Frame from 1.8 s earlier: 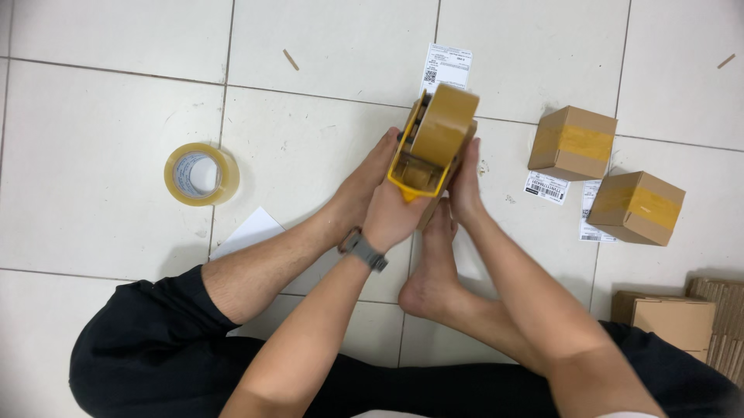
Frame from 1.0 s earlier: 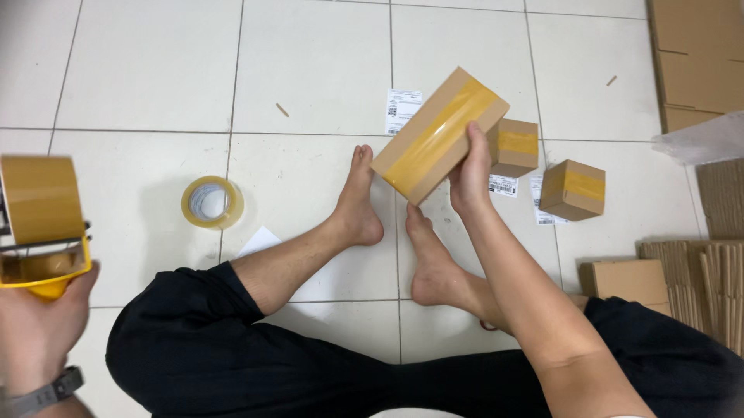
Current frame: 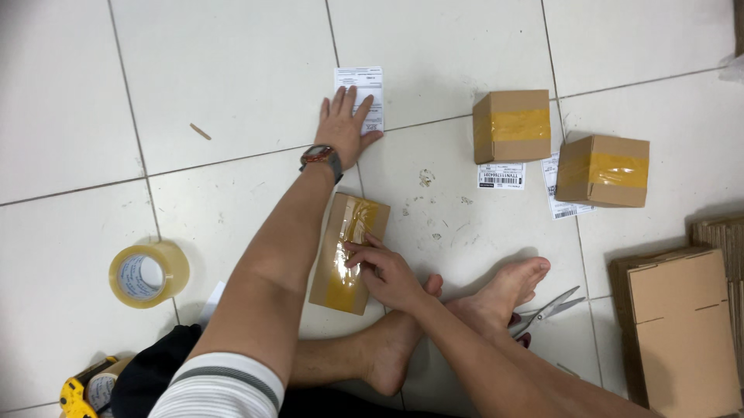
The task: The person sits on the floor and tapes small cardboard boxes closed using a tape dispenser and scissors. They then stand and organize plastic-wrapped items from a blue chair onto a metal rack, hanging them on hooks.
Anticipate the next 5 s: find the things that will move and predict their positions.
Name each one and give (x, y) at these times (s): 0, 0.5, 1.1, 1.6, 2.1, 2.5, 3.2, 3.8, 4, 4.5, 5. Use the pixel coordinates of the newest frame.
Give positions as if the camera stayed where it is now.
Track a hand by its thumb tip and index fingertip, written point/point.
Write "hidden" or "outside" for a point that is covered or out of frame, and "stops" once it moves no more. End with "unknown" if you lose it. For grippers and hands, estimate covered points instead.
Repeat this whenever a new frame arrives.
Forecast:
clear tape roll: (149, 274) (149, 274) (149, 274) (149, 274) (309, 329) (398, 320) (428, 314) (413, 309) (412, 306) (415, 298) (415, 288)
white shipping label: (359, 99) (340, 266) (347, 266) (341, 275) stops
left hand: (383, 131)/(375, 91) (351, 305)/(352, 268) (352, 294)/(360, 265) (297, 273)/(280, 237) (294, 320)/(309, 294) (385, 341)/(373, 277) (398, 345)/(391, 294) (396, 348)/(395, 304) (383, 306)/(391, 287) (392, 318)/(386, 282) (373, 298)/(376, 283)
right hand: (365, 268)/(351, 267) (425, 239)/(419, 232) (391, 276)/(384, 249) (399, 272)/(399, 239) (367, 343)/(357, 303) (406, 348)/(409, 317) (454, 293)/(435, 280) (412, 339)/(415, 297) (392, 364)/(397, 320) (412, 334)/(415, 315) (401, 338)/(420, 306)

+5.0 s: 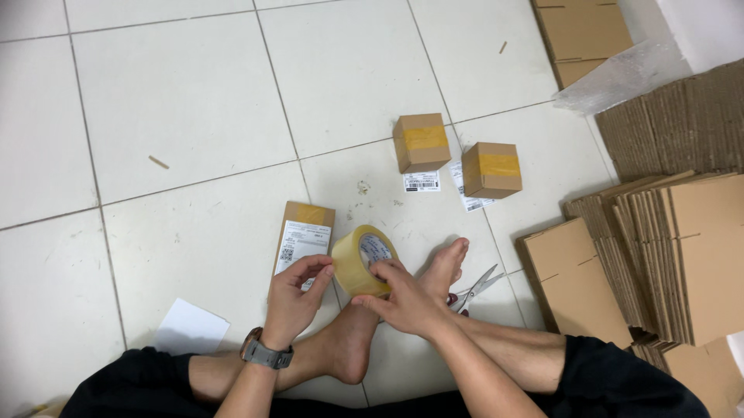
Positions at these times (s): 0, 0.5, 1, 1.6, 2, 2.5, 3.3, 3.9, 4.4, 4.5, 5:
long cardboard box: (302, 246) (302, 246) (302, 246) (302, 246) (311, 270) (310, 283) (280, 234) (277, 228) (277, 228) (288, 238) (277, 250)
clear tape roll: (365, 262) (368, 256) (371, 255) (357, 243) (367, 261) (367, 261) (367, 261) (342, 254) (333, 260) (343, 266) (345, 265)
red-handled scissors: (470, 294) (470, 294) (470, 294) (470, 294) (470, 294) (487, 276) (393, 243) (398, 224) (398, 224) (398, 224) (389, 253)
white shipping label: (302, 251) (302, 251) (302, 251) (302, 251) (311, 274) (310, 284) (282, 237) (277, 231) (277, 231) (287, 242) (276, 253)
left hand: (331, 270)/(331, 259) (332, 266)/(334, 254) (336, 265)/(335, 257) (279, 225)/(280, 232) (305, 242)/(284, 232) (314, 249)/(294, 242) (286, 205)/(248, 190) (312, 244)/(308, 245) (254, 254)/(245, 246) (265, 241)/(270, 241) (287, 259)/(266, 249)
right hand: (358, 302)/(371, 275) (355, 298)/(369, 274) (360, 292)/(369, 265) (353, 241)/(366, 236) (409, 228)/(408, 234) (461, 283)/(465, 290) (391, 263)/(395, 250) (344, 267)/(350, 257) (333, 261)/(345, 261) (350, 251)/(353, 255) (392, 288)/(396, 267)

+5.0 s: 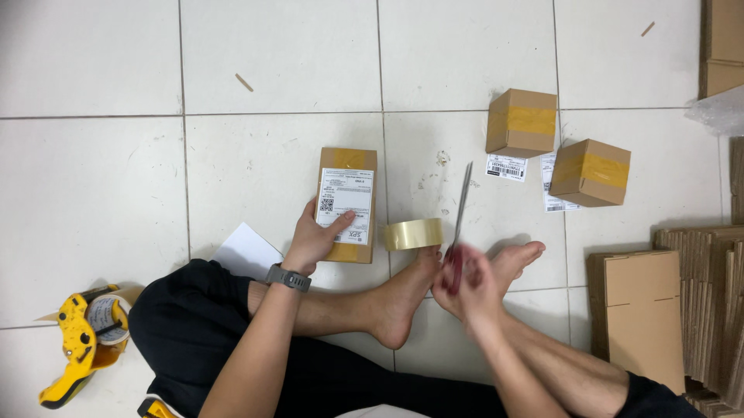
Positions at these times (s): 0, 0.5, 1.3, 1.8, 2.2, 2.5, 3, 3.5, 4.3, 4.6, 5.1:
long cardboard box: (346, 204) (328, 195) hidden hidden hidden hidden hidden hidden hidden hidden hidden
small taped cardboard box: (521, 123) (521, 123) (442, 146) (331, 194) (334, 195) (334, 193) (336, 192) (336, 192) (336, 192) (336, 192) (358, 244)
clear tape roll: (414, 233) (414, 233) (414, 233) (414, 233) (414, 233) (414, 233) (414, 233) (428, 220) (408, 201) (388, 190) (417, 234)
red-handled scissors: (458, 236) (448, 239) (459, 220) stops
white shipping label: (345, 207) (330, 198) hidden hidden hidden hidden hidden hidden hidden hidden hidden
white shipping label: (506, 167) (506, 167) (506, 167) (506, 167) (503, 161) (512, 163) (363, 179) (343, 193) (345, 193) (345, 193) (358, 246)
left hand: (351, 214)/(329, 198) (340, 209)/(311, 189) (308, 203)/(281, 174) (321, 203)/(306, 196) (330, 210)/(304, 181) (336, 203)/(308, 169) (349, 184)/(351, 184) (333, 195)/(313, 178) (335, 179)/(333, 184) (310, 171)/(311, 175) (352, 221)/(349, 203)
right hand: (450, 271)/(458, 250) (458, 259)/(459, 247) (451, 182)/(472, 110) (481, 166)/(524, 137) (478, 185)/(501, 141) (491, 162)/(504, 159) (394, 214)/(409, 169) (427, 226)/(427, 227) (405, 211)/(421, 202) (378, 178)/(395, 187) (444, 216)/(440, 213)

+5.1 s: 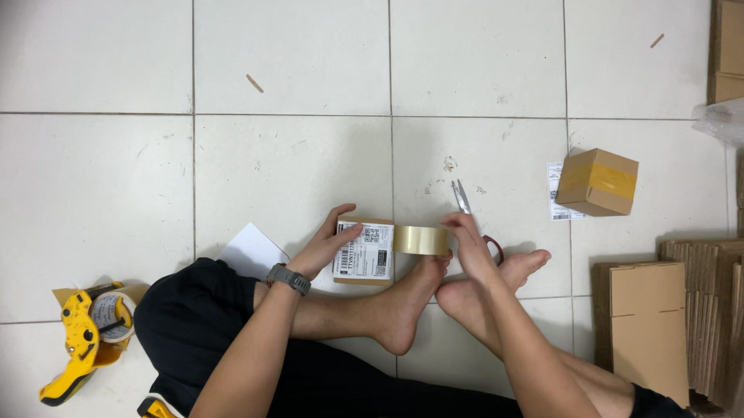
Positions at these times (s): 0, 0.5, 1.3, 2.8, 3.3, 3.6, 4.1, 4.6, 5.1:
small taped cardboard box: (364, 250) (341, 248) (359, 233) (367, 222) (358, 224) (356, 225) (355, 223) hidden hidden
small taped cardboard box: (598, 182) (598, 182) (598, 182) (598, 182) (598, 182) (598, 182) (598, 182) (592, 176) (346, 184)
red-handled scissors: (471, 224) (436, 312) (475, 203) (475, 203) (477, 217) (386, 295) (476, 203) stops
white shipping label: (363, 251) (345, 246) (356, 244) (365, 220) (353, 221) (352, 223) (348, 221) hidden hidden
left hand: (356, 225)/(353, 207) (331, 219)/(334, 218) (346, 225)/(331, 187) (352, 216)/(344, 194) (334, 214)/(347, 208) (333, 218)/(347, 210) (314, 216)/(314, 192) (185, 183)/(184, 146) (329, 186)/(318, 165)
right hand: (449, 223)/(444, 220) (458, 320)/(422, 318) (390, 226)/(384, 196) (419, 213)/(428, 237) (466, 254)/(476, 227) (374, 312)/(386, 294) (370, 263)/(382, 220) (563, 190)/(628, 170) (530, 170)/(557, 145)

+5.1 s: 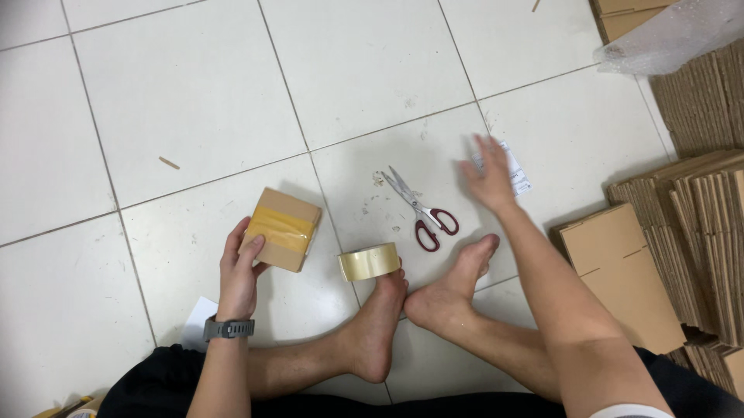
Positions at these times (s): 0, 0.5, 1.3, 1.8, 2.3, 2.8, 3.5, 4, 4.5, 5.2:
small taped cardboard box: (282, 229) (289, 247) (293, 245) (293, 245) (293, 245) (313, 255) (288, 291) (275, 283) (291, 244) (285, 239)
clear tape roll: (370, 261) (370, 261) (381, 248) (384, 232) (358, 241) (353, 235) (364, 263) (364, 263) (364, 263) (344, 254)
red-handled scissors: (418, 209) (418, 209) (418, 209) (418, 209) (418, 209) (418, 209) (400, 265) (405, 249) (421, 207) (421, 207)
white shipping label: (506, 170) (477, 181) (301, 243) (302, 244) (304, 247) (311, 255) (295, 288) (283, 281) (292, 247) (285, 239)
left hand: (263, 238)/(252, 219) (276, 251)/(247, 234) (283, 240)/(267, 233) (275, 236)/(259, 234) (292, 238)/(293, 242) (278, 236)/(285, 240) (270, 269)/(276, 259) (258, 269)/(245, 245) (286, 231)/(255, 196) (227, 231)/(222, 232)
right hand: (457, 159)/(473, 127) (485, 181)/(499, 178) (387, 252)/(389, 238) (388, 236)/(392, 233) (360, 246)/(374, 231) (344, 221)/(370, 235) (399, 303)/(399, 277) (411, 266)/(407, 257) (351, 252)/(348, 217) (339, 249)/(354, 245)

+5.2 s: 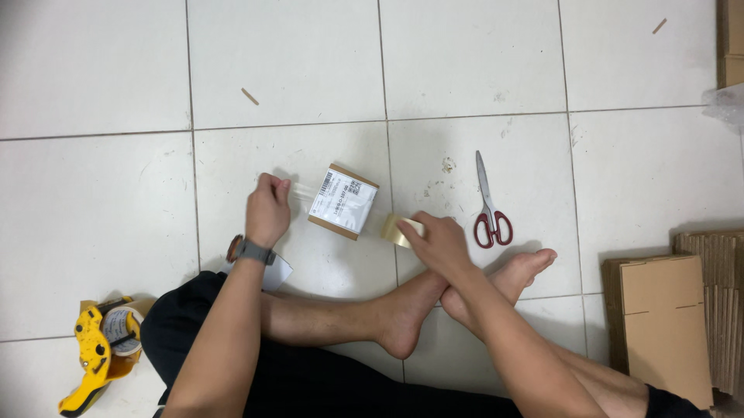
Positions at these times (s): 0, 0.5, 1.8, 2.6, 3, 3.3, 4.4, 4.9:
small taped cardboard box: (343, 201) (367, 228) (360, 234) (341, 220) (340, 215) hidden hidden hidden
clear tape roll: (403, 231) (416, 241) (427, 246) (427, 246) (427, 246) (414, 225) hidden hidden
red-handled scissors: (488, 204) (488, 204) (403, 286) (417, 263) (506, 202) (506, 202) (506, 202) hidden
white shipping label: (343, 201) (367, 229) (360, 233) (334, 219) (340, 215) hidden hidden hidden
left hand: (292, 178)/(285, 179) (343, 205)/(340, 196) (341, 214)/(354, 206) (310, 203)/(335, 198) (315, 207)/(310, 178) outside (445, 63)/(441, 43) unknown
right hand: (397, 225)/(409, 225) (420, 213)/(424, 239) (400, 304)/(403, 298) (421, 282)/(419, 266) (398, 217)/(391, 185) (403, 219)/(412, 201) (526, 88)/(528, 80) (572, 17)/(568, 38)

